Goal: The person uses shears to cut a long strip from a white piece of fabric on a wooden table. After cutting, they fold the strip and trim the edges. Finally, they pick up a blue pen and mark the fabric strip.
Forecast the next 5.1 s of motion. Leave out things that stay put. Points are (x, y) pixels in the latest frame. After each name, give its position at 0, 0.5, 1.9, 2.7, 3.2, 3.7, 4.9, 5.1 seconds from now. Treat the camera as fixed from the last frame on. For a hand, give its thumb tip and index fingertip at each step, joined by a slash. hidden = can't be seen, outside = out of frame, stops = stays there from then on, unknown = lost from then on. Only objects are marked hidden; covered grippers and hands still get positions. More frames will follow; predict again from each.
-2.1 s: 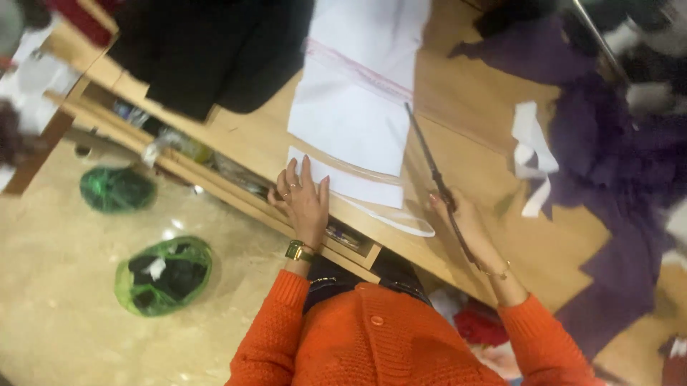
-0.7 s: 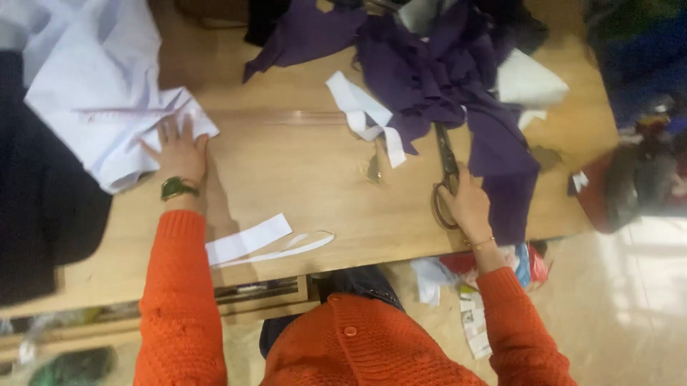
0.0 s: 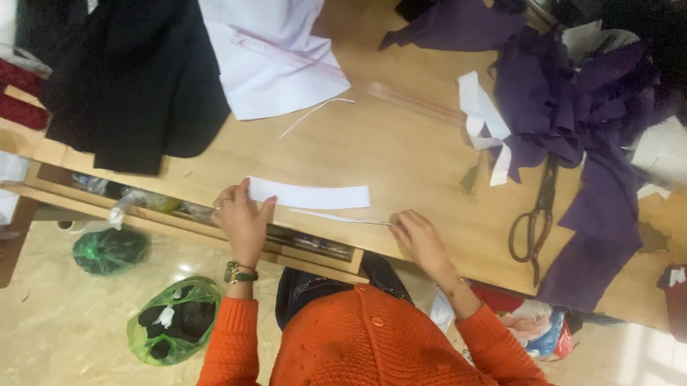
large metal shears: (542, 209) (542, 209) (542, 209) (546, 211) (542, 274) (526, 255) (555, 233) (570, 227)
short white fabric strip: (309, 196) (310, 197) (342, 200) (390, 190) (408, 187) (428, 195) (443, 177) (416, 130)
thin tapered white fabric offcut: (341, 219) (567, 179) stops
left hand: (274, 198)/(249, 181) (266, 187)/(253, 181) (325, 196)/(329, 185) (418, 162)/(421, 159) (437, 155)/(438, 158) (464, 177)/(464, 181) (460, 140)/(454, 132) (379, 112)/(370, 107)
right hand: (390, 231)/(392, 229) (591, 195)/(624, 174) (335, 208)/(345, 175) (534, 242)/(553, 226) (529, 308)/(549, 294) (523, 286)/(503, 244) (526, 247)/(541, 235) (538, 245)/(563, 234)

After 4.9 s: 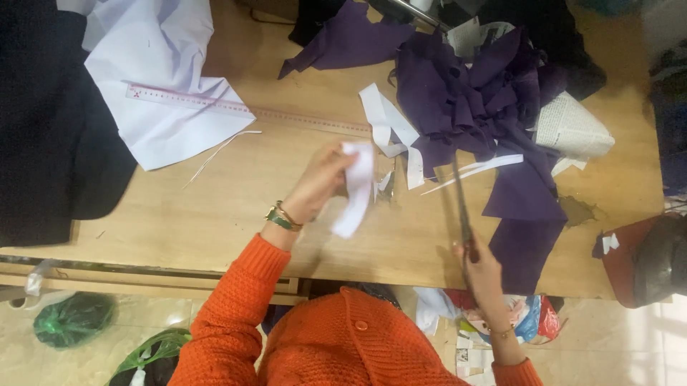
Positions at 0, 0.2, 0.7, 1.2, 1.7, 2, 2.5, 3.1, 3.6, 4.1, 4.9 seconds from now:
large metal shears: (466, 227) (481, 218) (476, 210) (473, 205) stops
short white fabric strip: (359, 190) (327, 148) (265, 159) stops
long white fabric strip: (391, 129) (391, 129) (391, 129) (378, 128) (311, 232) (318, 219) (335, 234) (338, 236) (334, 237) (339, 238) (375, 246)
left hand: (356, 154)/(355, 146) (278, 140)/(272, 136) (214, 189)/(194, 185) (284, 216)/(285, 204) (212, 190)/(228, 171) (181, 201)/(194, 189) (236, 220)/(238, 201) (225, 227)/(219, 223) (322, 244)/(317, 225) (334, 252)/(327, 243) (362, 247)/(372, 248)
right hand: (450, 245)/(466, 229) (463, 240)/(486, 224) (468, 228)/(489, 210) (376, 160)/(378, 157) (375, 247)/(373, 236) (394, 240)/(398, 226) (451, 227)/(456, 217) (333, 267)/(336, 248) (333, 248)/(342, 231) (352, 256)/(362, 247) (368, 249)/(379, 244)

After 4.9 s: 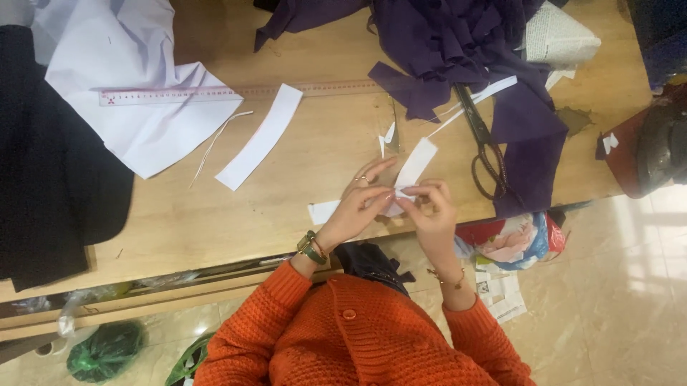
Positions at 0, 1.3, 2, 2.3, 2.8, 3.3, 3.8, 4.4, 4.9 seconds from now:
long white fabric strip: (401, 193) (382, 177) (384, 169) (382, 168) (386, 169) (411, 173) (428, 171) (442, 179) (446, 174)
left hand: (391, 196)/(400, 195) (342, 192)/(338, 184) (325, 166)/(311, 146) (314, 166)/(307, 150) (342, 175)/(320, 154) (416, 173)/(421, 162) (426, 172)/(425, 158) (441, 175)/(437, 167) (443, 176)/(432, 173)
right hand: (396, 198)/(404, 190) (438, 161)/(449, 146) (438, 170)/(447, 154) (435, 169)/(440, 165) (425, 173)/(443, 165) (429, 168)/(447, 152) (449, 154)/(461, 146) (461, 161)/(470, 155) (461, 156)/(469, 152)

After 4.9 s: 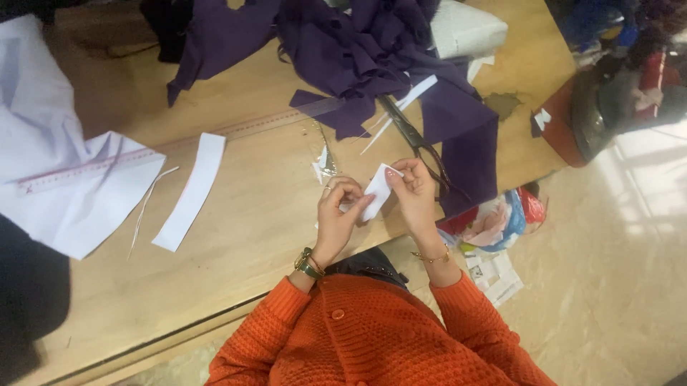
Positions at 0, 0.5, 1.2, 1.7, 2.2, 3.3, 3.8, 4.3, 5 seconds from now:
large metal shears: (414, 139) (414, 139) (414, 139) (414, 139) (416, 143) (419, 218) (365, 218) stops
long white fabric strip: (377, 192) (368, 183) (291, 226) (219, 313) (195, 284) (303, 196) (286, 211) (289, 211) (295, 215)
left hand: (373, 195)/(363, 194) (364, 188)/(366, 189) (295, 228)/(285, 193) (208, 308)/(235, 308) (171, 271)/(203, 252) (297, 173)/(308, 189) (277, 188)/(284, 211) (284, 187)/(295, 207) (303, 197)/(295, 220)
right hand: (388, 171)/(395, 165) (374, 160)/(380, 151) (297, 203)/(300, 190) (223, 275)/(218, 269) (427, 153)/(440, 136) (431, 214)/(409, 228) (399, 225)/(364, 220) (401, 220)/(366, 220) (403, 207)/(362, 222)

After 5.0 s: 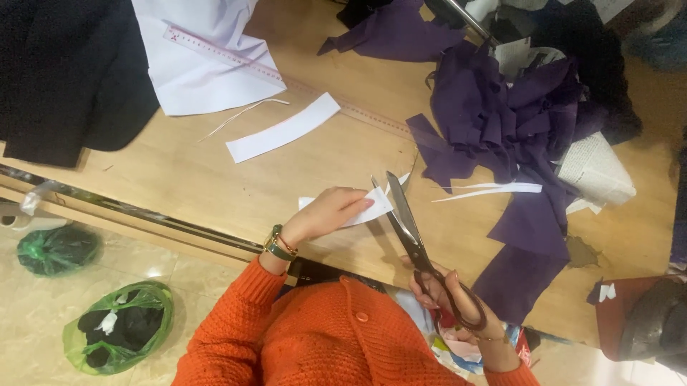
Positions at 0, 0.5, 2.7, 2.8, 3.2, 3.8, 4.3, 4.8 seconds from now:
large metal shears: (419, 255) (453, 228) hidden hidden hidden hidden (468, 205) (468, 205)
long white fabric strip: (352, 208) (296, 199) hidden (331, 187) (295, 192) (304, 192) stops
blue pen: hidden hidden outside outside outside outside (118, 211) (276, 239)
left hand: (370, 199)/(347, 212) (298, 179)/(295, 186) outside outside outside outside (131, 226)/(145, 228) (254, 245)/(253, 250)
right hand: (452, 272)/(400, 256) (440, 245)/(453, 222) unknown

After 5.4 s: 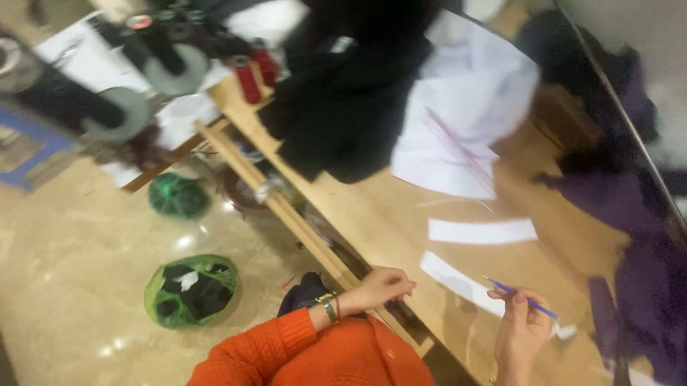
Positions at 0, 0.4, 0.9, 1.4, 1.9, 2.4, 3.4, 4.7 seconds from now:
long white fabric strip: (467, 287) (467, 287) (467, 287) (468, 289) (473, 290) (473, 290) (478, 304) (489, 306)
blue pen: (521, 298) (491, 290) (548, 366) (548, 331) (572, 352) (548, 325) (551, 360) (489, 295)
left hand: (415, 285)/(409, 295) (416, 291)/(405, 294) (483, 349)/(482, 338) (494, 334)/(492, 324) (501, 332)/(492, 324) (496, 311)/(486, 304) (491, 342)/(485, 334) (440, 257)/(425, 287)
right hand: (520, 295)/(518, 295) (487, 283)/(487, 283) (542, 363)/(551, 370) (537, 321)/(534, 320) (558, 344)/(558, 342) (527, 319)/(536, 312) (549, 351)/(526, 345) (500, 287)/(478, 291)

